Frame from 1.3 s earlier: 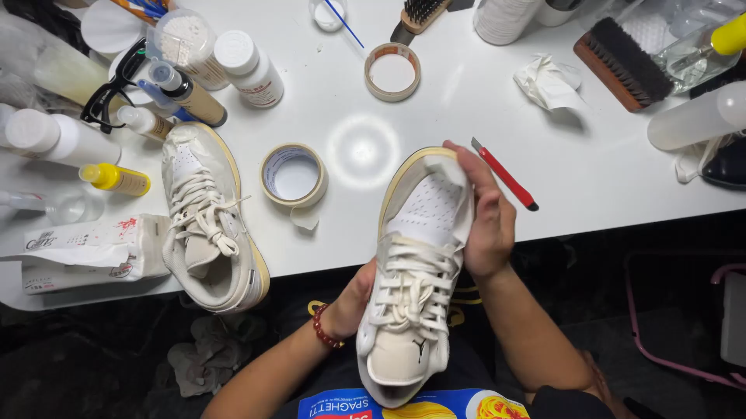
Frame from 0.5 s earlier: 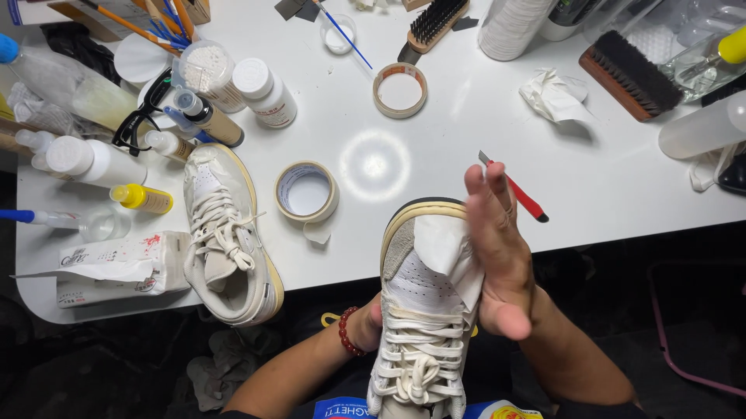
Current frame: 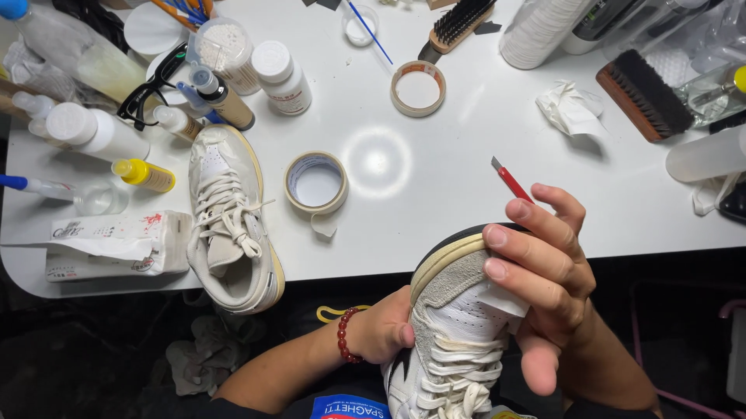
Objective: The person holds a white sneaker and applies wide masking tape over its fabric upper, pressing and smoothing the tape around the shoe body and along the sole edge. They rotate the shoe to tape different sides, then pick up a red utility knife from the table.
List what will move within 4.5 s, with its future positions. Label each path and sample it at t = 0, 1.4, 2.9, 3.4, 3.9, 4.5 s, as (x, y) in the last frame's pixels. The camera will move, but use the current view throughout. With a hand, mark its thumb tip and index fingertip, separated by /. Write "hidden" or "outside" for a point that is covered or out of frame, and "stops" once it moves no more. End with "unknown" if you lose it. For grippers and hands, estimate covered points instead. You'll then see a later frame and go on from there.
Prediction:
white sneaker with black swoosh: (457, 338) (407, 275) (384, 206) (406, 197) (418, 181) (412, 162)
left hand: (407, 335)/(477, 278) (363, 252)/(441, 262) (365, 194)/(433, 187) (378, 180)/(447, 178) (362, 168)/(421, 151) (388, 181)/(388, 152)
right hand: (557, 394)/(489, 265) (469, 263)/(441, 189) (414, 345)/(424, 245) (429, 292)/(456, 261) (457, 272)/(507, 219) (476, 246)/(500, 204)

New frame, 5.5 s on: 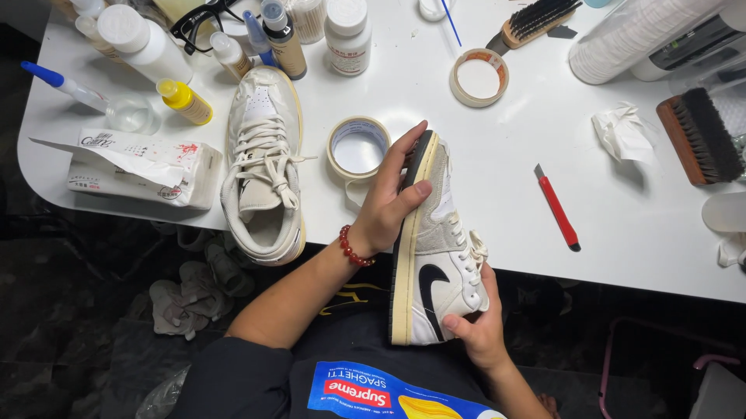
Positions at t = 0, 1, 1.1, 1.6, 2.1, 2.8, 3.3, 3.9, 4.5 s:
white sneaker with black swoosh: (437, 247) (455, 206) (460, 216) (444, 310) (442, 238) (433, 239) (441, 248) stops
wide masking tape roll: (358, 148) (358, 148) (358, 148) (358, 148) (358, 148) (350, 137) (395, 92) (415, 157) (516, 194)
left hand: (426, 188)/(424, 127) (421, 298)/(399, 216) (397, 295)/(398, 220) (414, 245)/(427, 206) (362, 164)/(359, 135) (359, 171)/(360, 151) (403, 139)/(386, 121) (437, 248)/(412, 191) (467, 164)/(468, 113)
right hand: (447, 317)/(467, 253) (471, 261)/(482, 219) (486, 289)/(494, 238) (495, 318)/(480, 264) (479, 214)/(485, 188) (458, 220)/(485, 188) (502, 181)/(520, 141) (499, 154)/(499, 144) (554, 171)/(555, 166)

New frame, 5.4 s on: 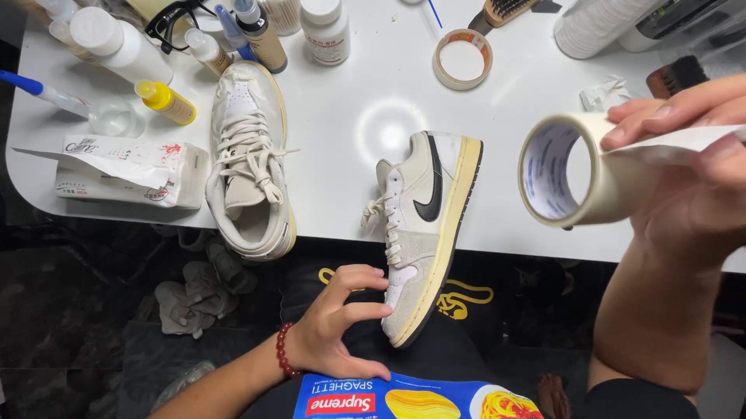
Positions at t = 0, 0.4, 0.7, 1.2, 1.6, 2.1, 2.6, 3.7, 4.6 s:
white sneaker with black swoosh: (425, 233) (418, 185) (421, 170) (432, 178) (444, 199) (449, 242) (452, 242) (441, 229) (459, 243)
wide masking tape roll: (583, 169) (559, 266) (540, 264) (510, 294) (571, 316) (555, 364) (549, 329) (502, 273) (515, 313)
left hand: (388, 381)/(386, 311) (354, 279)/(357, 253) (319, 234)/(333, 217) (348, 195)/(341, 178) (350, 122)/(356, 117) (413, 105)/(425, 121) (441, 127)/(436, 129) (445, 125)/(462, 127) (472, 181)/(484, 167)
right hand: (724, 134)/(681, 149) (571, 178)/(565, 191) (525, 188)/(525, 202) (525, 223)/(517, 236) (562, 235)/(553, 252) (533, 279)/(528, 292) (532, 240)/(533, 256) (508, 177)/(498, 187) (503, 202)/(488, 216)

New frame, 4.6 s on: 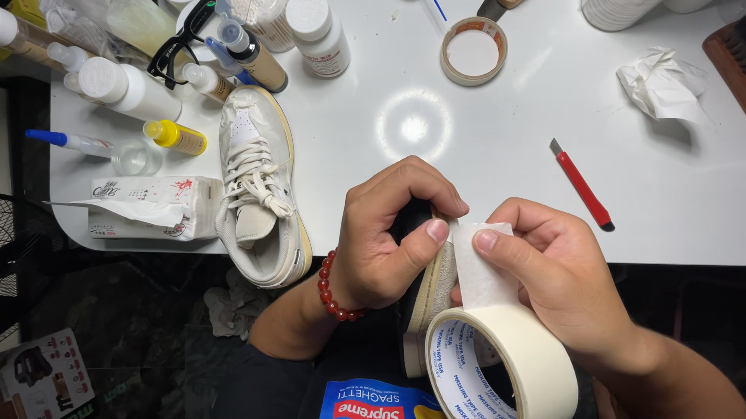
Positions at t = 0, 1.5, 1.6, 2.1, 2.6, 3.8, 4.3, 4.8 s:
white sneaker with black swoosh: (434, 291) (427, 312) (427, 316) (407, 296) (408, 319) (389, 320) (404, 347) (408, 358)
wide masking tape roll: (501, 364) (498, 385) (500, 395) (487, 362) (504, 355) (463, 384) (461, 414) (470, 418)
left hand: (435, 230)/(449, 210) (462, 253)/(446, 237) (471, 266)/(448, 252) (434, 236)/(419, 239) (431, 251)/(418, 254) (408, 239)/(394, 242) (435, 288)/(411, 287) (407, 299)/(407, 294)
right hand: (485, 237)/(471, 251) (486, 251)/(478, 272) (481, 255)/(472, 274) (568, 312)/(527, 232) (562, 324)/(516, 302) (478, 339)/(470, 315) (455, 305)/(459, 295) (461, 325)/(454, 323)

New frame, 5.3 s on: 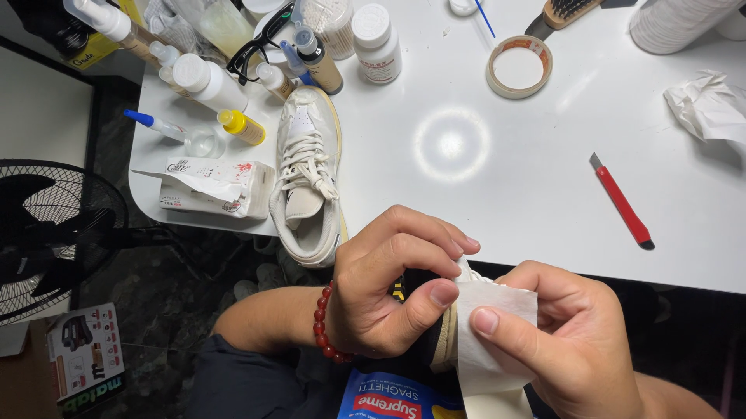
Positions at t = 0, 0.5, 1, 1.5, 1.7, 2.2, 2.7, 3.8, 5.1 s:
left hand: (447, 284)/(449, 269) (448, 301)/(457, 292) (431, 318)/(452, 296) (431, 315)/(445, 292) (429, 315)/(447, 289) (430, 312)/(451, 285) (429, 306)/(449, 281) (422, 305)/(443, 282) (424, 302)/(450, 278)
right hand: (489, 318)/(486, 314) (485, 328)/(492, 320) (482, 335)/(489, 321) (474, 334)/(486, 323) (473, 329)/(486, 320) (474, 325)/(484, 314) (472, 323)/(480, 312) (462, 323)/(478, 304) (466, 321)/(466, 314)

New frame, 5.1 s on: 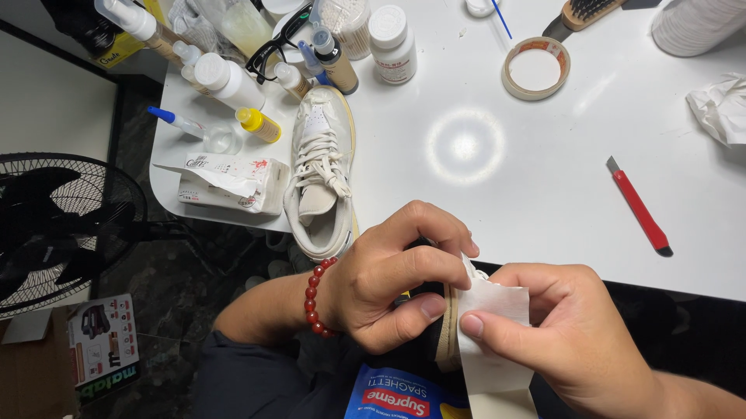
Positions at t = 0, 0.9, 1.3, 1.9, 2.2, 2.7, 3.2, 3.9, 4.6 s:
white sneaker with black swoosh: (450, 324) (442, 316) (443, 311) (440, 314) (438, 313) (436, 314) stops
left hand: (431, 300)/(458, 276) (423, 288)/(442, 263) (422, 276)/(443, 253) (427, 285)/(442, 272) (428, 285)/(449, 276) (428, 290)/(448, 279) (427, 290)/(444, 276) (420, 290)/(437, 269) (417, 288)/(431, 272)
right hand: (473, 322)/(473, 316) (464, 326)/(467, 309) (475, 310)/(476, 309) (470, 308)/(470, 303) (471, 310)/(471, 304) (468, 309)/(466, 301) (466, 313)/(465, 307) (458, 317)/(456, 306) (461, 318)/(452, 303)

